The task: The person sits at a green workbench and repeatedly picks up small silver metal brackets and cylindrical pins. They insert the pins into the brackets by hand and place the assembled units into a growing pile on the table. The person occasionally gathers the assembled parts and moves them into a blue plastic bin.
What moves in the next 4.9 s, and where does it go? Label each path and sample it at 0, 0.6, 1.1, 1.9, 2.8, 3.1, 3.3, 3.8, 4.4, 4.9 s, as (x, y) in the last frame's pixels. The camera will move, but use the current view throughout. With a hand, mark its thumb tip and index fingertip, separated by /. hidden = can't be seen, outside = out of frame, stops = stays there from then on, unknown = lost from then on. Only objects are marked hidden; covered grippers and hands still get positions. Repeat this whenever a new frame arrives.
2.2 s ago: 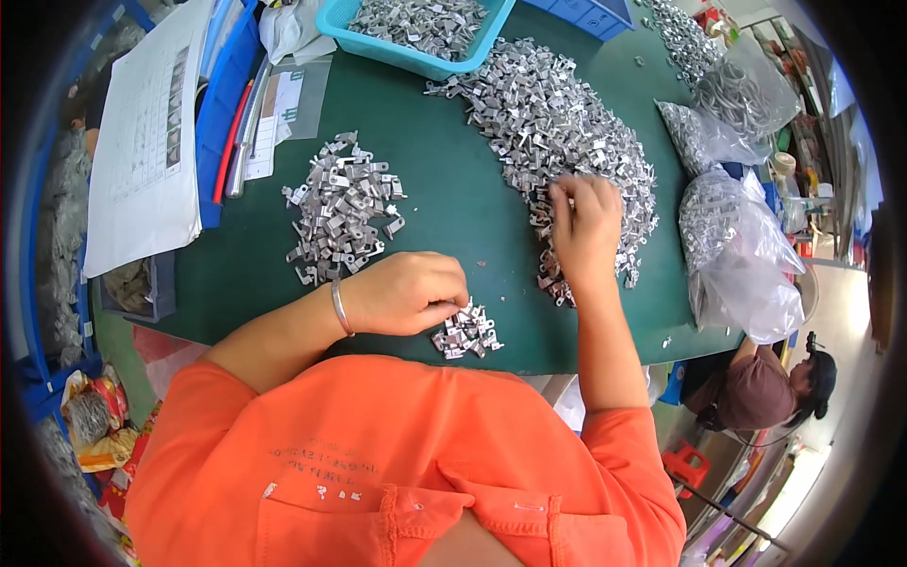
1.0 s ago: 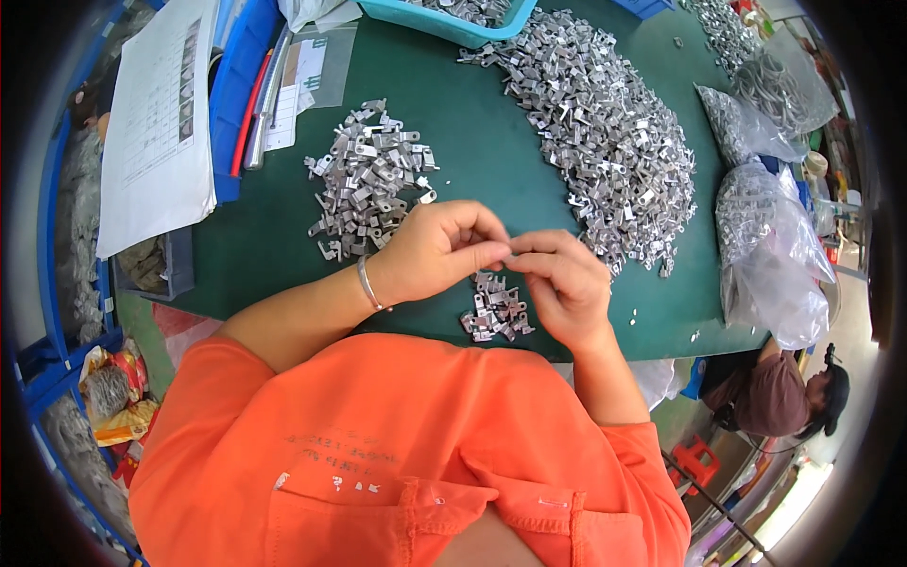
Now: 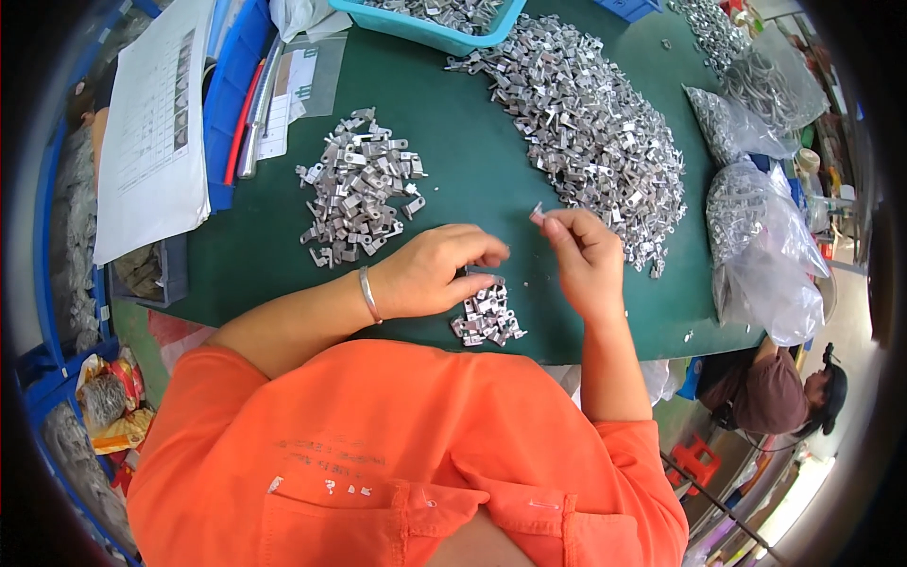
small silver metal bracket: (537, 215) (498, 295) hidden hidden hidden hidden hidden hidden hidden hidden
small silver metal bracket: hidden hidden hidden (526, 160) (498, 241) (468, 280) hidden hidden hidden hidden
small silver metal bracket: hidden hidden hidden hidden hidden (538, 174) (541, 173) (520, 216) hidden hidden
left hand: (487, 279)/(501, 254) (480, 300)/(481, 295) (485, 276)/(489, 269) (478, 314)/(478, 307) (483, 249)/(487, 232) (456, 285)/(462, 266) (463, 291)/(468, 276) (480, 270)/(475, 250) (363, 150)/(365, 144) (484, 224)/(488, 207)
right hand: (548, 221)/(543, 219) (527, 277)/(518, 269) (570, 197)/(562, 196) (537, 174)/(535, 159) (512, 232)/(497, 235) (504, 292)/(494, 287) (549, 191)/(551, 176) (525, 229)/(534, 206) (542, 181)/(534, 165) (539, 227)/(526, 222)

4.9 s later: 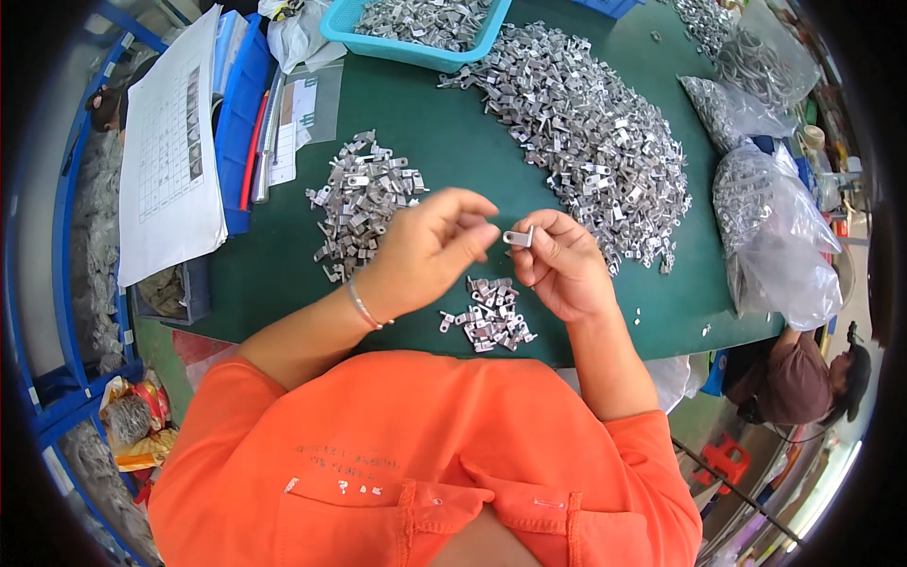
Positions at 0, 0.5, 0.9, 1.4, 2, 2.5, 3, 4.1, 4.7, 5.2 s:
small silver metal bracket: hidden (555, 183) (534, 194) (497, 236) (359, 178) hidden hidden hidden hidden hidden
small silver metal bracket: hidden hidden hidden (532, 187) (528, 232) (485, 266) hidden hidden hidden hidden
small silver metal bracket: hidden hidden hidden hidden hidden hidden hidden hidden (586, 177) (501, 248)
left hand: (483, 232)/(488, 216) (359, 185)/(366, 180) (417, 196)/(425, 186) (475, 236)/(478, 229) (344, 173)/(348, 165) (473, 275)/(480, 261) (482, 284)/(488, 276) (493, 300)/(495, 270) (361, 179)/(358, 175) (488, 251)/(495, 233)
right hand: (538, 231)/(525, 227) (558, 202)/(560, 189) (544, 212)/(545, 204) (532, 238)/(526, 228) (531, 231)/(533, 216) (535, 259)/(532, 249) (562, 202)/(562, 202) (538, 238)/(545, 226) (599, 184)/(595, 171) (507, 266)/(521, 256)

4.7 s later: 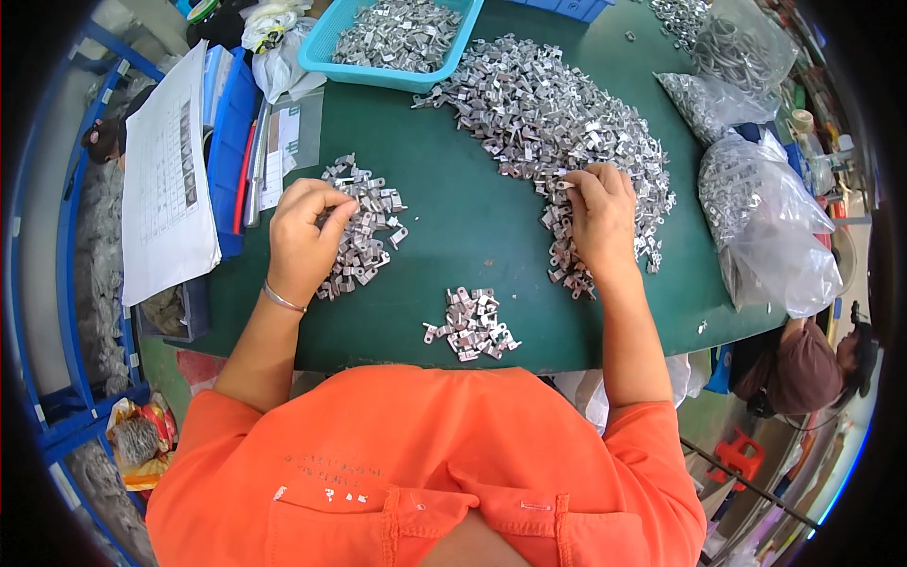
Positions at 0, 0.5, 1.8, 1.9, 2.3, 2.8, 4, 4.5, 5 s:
small silver metal bracket: (564, 184) (479, 258) hidden hidden hidden hidden hidden hidden hidden
small silver metal bracket: hidden hidden hidden hidden hidden hidden hidden (513, 202) (514, 246)
left hand: (346, 201)/(342, 197) (467, 263)/(474, 244) (442, 236)/(438, 223) (389, 199)/(384, 189) (339, 188)/(340, 181) (474, 256)/(480, 235) (471, 266)/(478, 253) (470, 271)/(487, 233) (479, 271)/(484, 246)
right hand: (578, 190)/(572, 177) (485, 276)/(496, 265) (507, 223)/(494, 208) (537, 184)/(516, 164) (536, 164)/(534, 158) (522, 234)/(514, 232) (522, 229)/(519, 218) (522, 214)/(526, 205) (530, 246)/(519, 245)

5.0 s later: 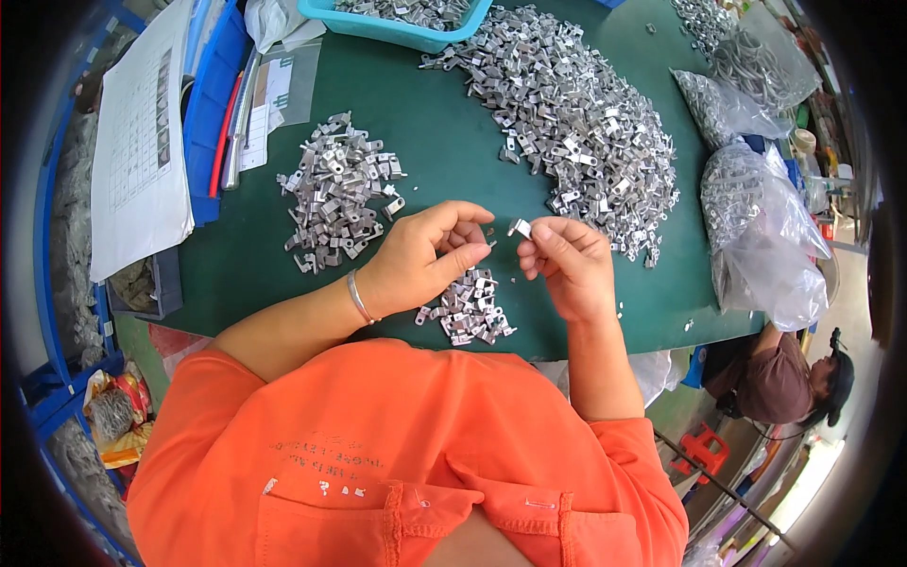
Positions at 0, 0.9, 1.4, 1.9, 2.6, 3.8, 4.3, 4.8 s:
small silver metal bracket: hidden hidden (511, 192) (498, 250) hidden hidden hidden hidden
small silver metal bracket: hidden hidden hidden hidden (504, 190) (487, 241) hidden hidden
left hand: (479, 251)/(486, 224) (354, 148)/(347, 137) (475, 263)/(477, 253) (483, 261)/(490, 230) (475, 235)/(476, 193) (477, 248)/(481, 225) (458, 260)/(469, 263) (315, 157)/(323, 149)
right hand: (536, 230)/(524, 227) (547, 174)/(555, 170) (526, 198)/(530, 195) (510, 253)/(519, 254) (510, 205)/(517, 193) (495, 250)/(506, 220) (520, 254)/(523, 240) (577, 165)/(582, 156)

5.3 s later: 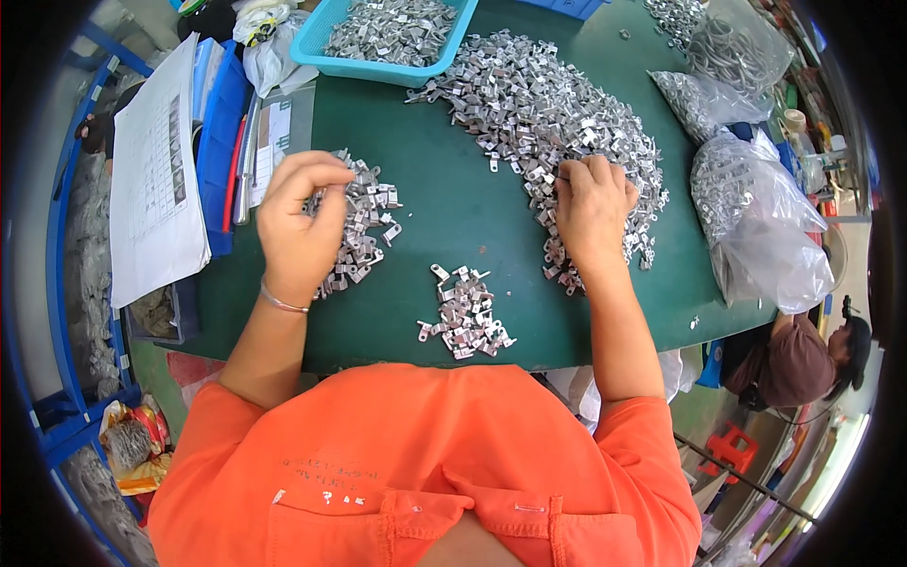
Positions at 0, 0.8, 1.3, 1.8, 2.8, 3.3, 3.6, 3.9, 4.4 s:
small silver metal bracket: hidden (479, 251) (485, 302) hidden hidden hidden hidden hidden hidden
small silver metal bracket: hidden hidden hidden hidden (517, 210) (513, 210) (501, 259) (483, 277) hidden
left hand: (335, 182)/(345, 176) (470, 257)/(477, 242) (464, 298)/(473, 300) (465, 280)/(473, 277) (473, 281)/(479, 261) (466, 304)/(466, 296) (469, 262)/(477, 255) (458, 272)/(463, 264) (323, 197)/(324, 192)
right hand: (564, 181)/(565, 167) (498, 257)/(495, 241) (539, 244)/(536, 231) (554, 218)/(558, 213) (501, 276)/(496, 262) (522, 219)/(517, 210) (515, 261)/(508, 255) (510, 278)/(508, 271) (549, 205)/(554, 201)

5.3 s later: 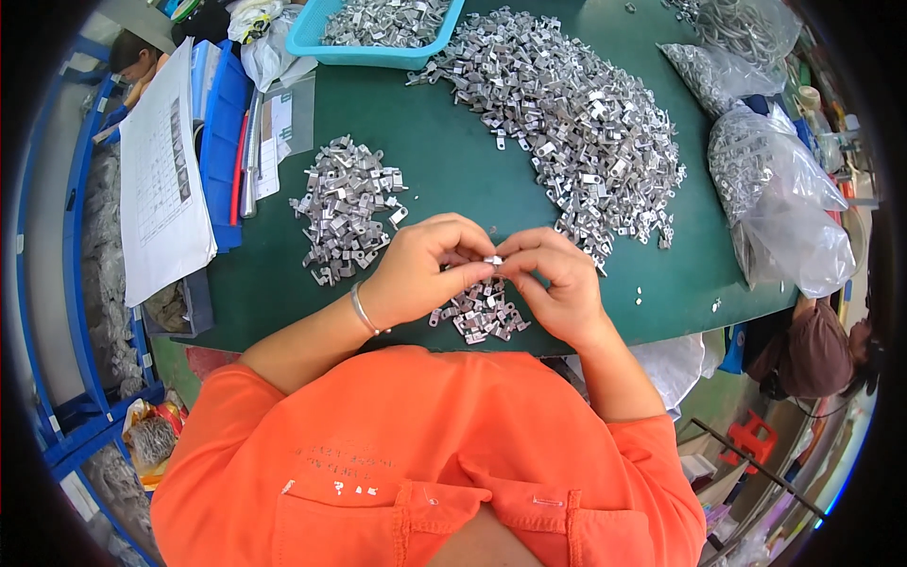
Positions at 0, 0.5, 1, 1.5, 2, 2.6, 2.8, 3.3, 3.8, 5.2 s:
small silver metal bracket: hidden (537, 180) (501, 245) (479, 268) hidden hidden hidden hidden hidden hidden
small silver metal bracket: hidden hidden hidden hidden hidden (526, 154) (517, 168) (496, 243) hidden hidden
left hand: (479, 265)/(487, 255) (480, 259)/(485, 234) (491, 252)/(496, 231) (458, 269)/(463, 264) (509, 252)/(514, 207) (471, 304)/(473, 298) (474, 276)/(476, 252) (482, 253)/(486, 235) (475, 264)/(479, 260) (478, 259)/(480, 254)
right hand: (514, 265)/(508, 259) (550, 190)/(549, 181) (522, 261)/(515, 254) (566, 160)/(571, 150) (533, 241)/(549, 219) (530, 167)/(535, 157) (521, 186)/(529, 176) (554, 159)/(566, 150) (540, 191)/(539, 170) (510, 157)/(523, 155)

